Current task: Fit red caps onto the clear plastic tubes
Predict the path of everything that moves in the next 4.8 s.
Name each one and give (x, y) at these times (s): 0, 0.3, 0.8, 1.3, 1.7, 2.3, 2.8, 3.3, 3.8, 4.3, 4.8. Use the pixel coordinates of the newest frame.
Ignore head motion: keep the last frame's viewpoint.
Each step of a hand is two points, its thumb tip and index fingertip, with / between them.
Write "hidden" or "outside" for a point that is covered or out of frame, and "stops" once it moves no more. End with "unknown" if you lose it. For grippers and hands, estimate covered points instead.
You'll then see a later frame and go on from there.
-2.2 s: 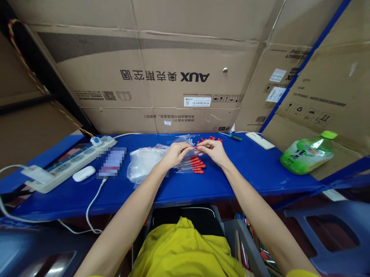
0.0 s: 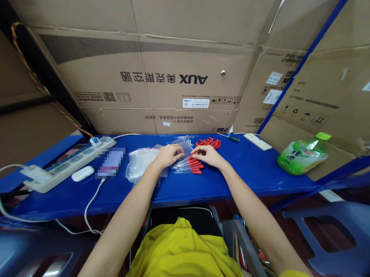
red rubber cap: hidden hidden hidden hidden hidden (211, 143) (211, 146) (201, 140) (194, 144) (193, 146) (194, 147)
left hand: (184, 153)/(183, 155) (184, 158)/(184, 158) (184, 156)/(185, 157) (186, 157)/(186, 157) (190, 151)/(191, 149) (184, 145)/(185, 146) (186, 146)/(187, 148) (186, 146)/(186, 149) (189, 147)/(189, 151) (190, 148)/(189, 153) (191, 149)/(191, 153)
right hand: (192, 156)/(192, 155) (195, 153)/(194, 155) (198, 158)/(194, 156) (197, 156)/(195, 156) (194, 149)/(194, 149) (210, 143)/(213, 143) (212, 147)/(213, 147) (202, 142)/(203, 142) (194, 146)/(194, 146) stops

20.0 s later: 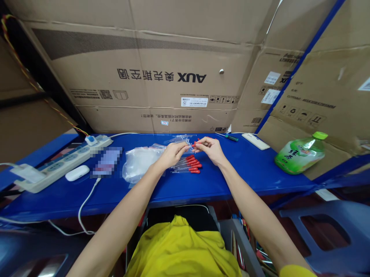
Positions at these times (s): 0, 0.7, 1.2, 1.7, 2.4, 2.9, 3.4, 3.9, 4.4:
red rubber cap: (194, 144) (194, 145) (193, 149) (193, 152) (193, 154) (190, 156) stops
clear plastic tube: (186, 148) (185, 149) (183, 153) (182, 157) (182, 157) (181, 160) stops
left hand: (189, 148)/(186, 153) (189, 147)/(187, 154) (179, 154)/(180, 155) (178, 156)/(179, 157) (178, 149)/(178, 151) (188, 152)/(188, 152) (182, 149)/(187, 148) (186, 148)/(185, 154) (186, 148)/(185, 153)
right hand: (195, 145)/(196, 145) (195, 146)/(196, 145) (193, 150)/(193, 148) (192, 152)/(192, 152) (194, 151)/(193, 153) (191, 149)/(191, 150) (209, 142)/(207, 139) (204, 147)/(205, 138) (208, 143)/(207, 141)

